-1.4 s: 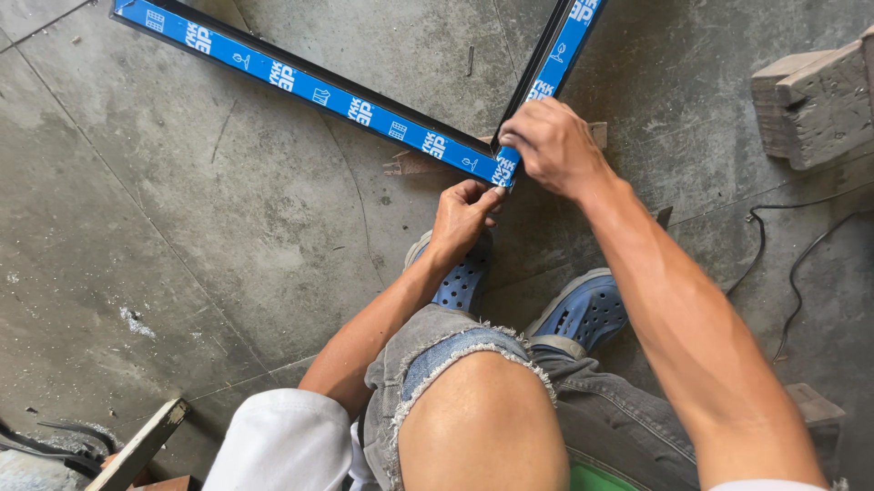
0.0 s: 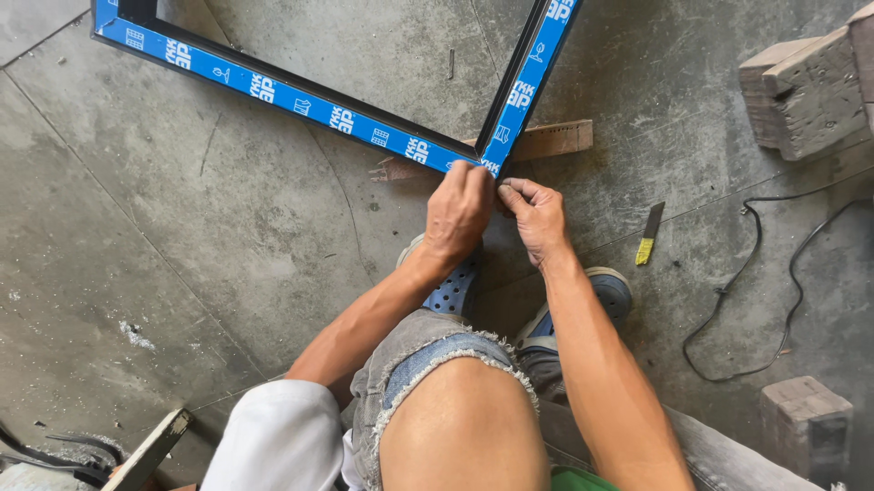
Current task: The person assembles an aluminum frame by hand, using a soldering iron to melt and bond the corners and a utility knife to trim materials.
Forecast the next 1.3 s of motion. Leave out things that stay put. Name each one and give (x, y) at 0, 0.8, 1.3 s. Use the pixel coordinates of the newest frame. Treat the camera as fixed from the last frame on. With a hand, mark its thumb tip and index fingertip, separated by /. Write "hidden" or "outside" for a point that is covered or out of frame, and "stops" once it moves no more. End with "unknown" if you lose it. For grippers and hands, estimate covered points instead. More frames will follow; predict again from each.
left hand: (485, 186)/(484, 186) (493, 192)/(483, 201) (502, 181)/(500, 200)
right hand: (500, 193)/(496, 191) (533, 168)/(512, 193) outside

